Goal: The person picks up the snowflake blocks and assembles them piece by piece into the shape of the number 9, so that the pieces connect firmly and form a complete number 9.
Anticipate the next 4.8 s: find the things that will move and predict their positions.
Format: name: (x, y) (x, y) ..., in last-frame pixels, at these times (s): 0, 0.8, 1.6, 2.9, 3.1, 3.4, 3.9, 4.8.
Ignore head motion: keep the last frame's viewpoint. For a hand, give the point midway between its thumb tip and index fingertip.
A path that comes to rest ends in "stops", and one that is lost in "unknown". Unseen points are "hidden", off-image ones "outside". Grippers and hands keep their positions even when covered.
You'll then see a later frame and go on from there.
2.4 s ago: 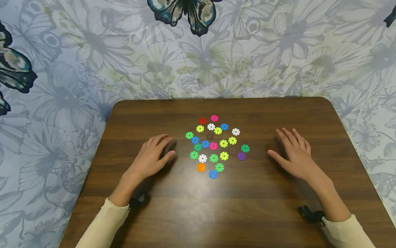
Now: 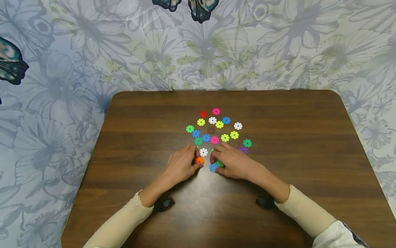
orange snowflake block: (200, 161) (199, 159) (206, 150) (207, 155) (207, 155) (207, 156) (208, 158) (202, 154)
blue snowflake block: (213, 167) (214, 160) (218, 142) (212, 149) (212, 149) (212, 152) (212, 153) (207, 149)
left hand: (195, 161) (194, 161) (201, 151) (201, 156) (202, 155) (202, 157) (203, 158) (196, 155)
right hand: (209, 168) (211, 161) (216, 143) (210, 149) (210, 149) (210, 152) (210, 154) (216, 161)

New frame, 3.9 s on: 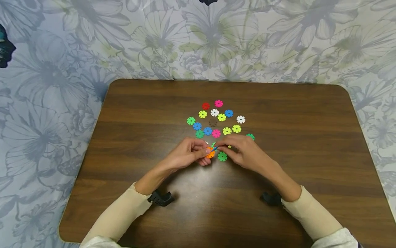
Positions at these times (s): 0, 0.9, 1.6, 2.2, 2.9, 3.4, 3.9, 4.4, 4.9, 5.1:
orange snowflake block: (210, 154) (204, 149) (204, 149) (205, 150) (205, 150) (205, 151) (206, 151) (206, 151) (205, 149) (204, 147)
green snowflake block: (222, 156) (222, 156) (221, 143) (217, 141) stops
left hand: (205, 154) (198, 150) (199, 150) (200, 151) (200, 151) (200, 151) (201, 151) (201, 151) (200, 144) (199, 143)
right hand: (212, 149) (218, 157) (219, 143) (215, 138) stops

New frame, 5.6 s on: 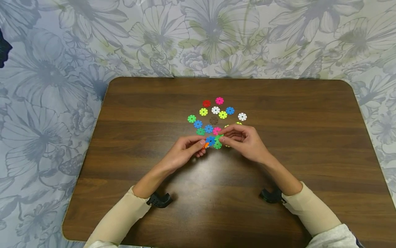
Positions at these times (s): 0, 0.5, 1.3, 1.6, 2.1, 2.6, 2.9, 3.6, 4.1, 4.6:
orange snowflake block: (206, 145) (203, 142) stops

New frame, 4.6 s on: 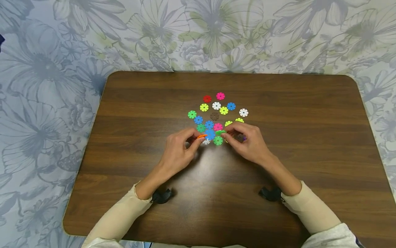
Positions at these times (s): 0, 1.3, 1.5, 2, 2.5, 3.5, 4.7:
orange snowflake block: (202, 136) (200, 144) (197, 150) (200, 149) (197, 150) (199, 153) (199, 156)
blue snowflake block: (210, 135) (208, 140) (205, 144) (205, 142) (203, 145) (206, 148) (207, 151)
green snowflake block: (220, 132) (215, 135) (209, 138) (207, 135) (206, 137) (209, 140) (210, 145)
green snowflake block: (218, 141) (218, 141) (218, 141) (218, 141) (217, 133) (214, 133) (216, 138)
right hand: (218, 137) (210, 138) (207, 139) (214, 140) (214, 133) (211, 132) (212, 136)

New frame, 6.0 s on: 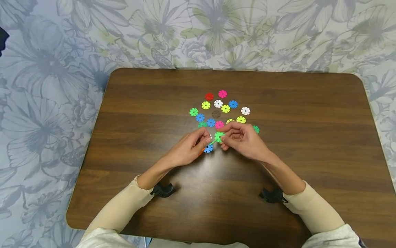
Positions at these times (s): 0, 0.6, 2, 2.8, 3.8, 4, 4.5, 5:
orange snowflake block: hidden (206, 149) (202, 149) (199, 151) (197, 144) (195, 145) (192, 137) (193, 135)
blue snowflake block: (209, 148) (211, 145) hidden hidden hidden hidden hidden (199, 133)
green snowflake block: (212, 142) (214, 138) (213, 139) (211, 143) (207, 135) (205, 134) (204, 132) (206, 130)
green snowflake block: (219, 137) (220, 131) (218, 133) (217, 139) (212, 130) (210, 129) (211, 130) (214, 130)
yellow snowflake block: (230, 136) (230, 136) (230, 136) (230, 136) (230, 136) (230, 136) (228, 136) (224, 127)
left hand: (205, 142) (205, 139) (206, 136) (204, 140) (200, 131) (198, 131) (204, 128) (207, 129)
right hand: (215, 136) (215, 129) (217, 132) (218, 141) (225, 132) (226, 136) (223, 136) (221, 130)

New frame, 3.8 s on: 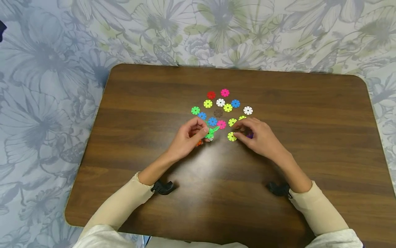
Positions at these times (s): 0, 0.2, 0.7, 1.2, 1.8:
orange snowflake block: (199, 143) (197, 144) (194, 136) stops
yellow snowflake block: (232, 136) (232, 136) (230, 136) (227, 127) (227, 126)

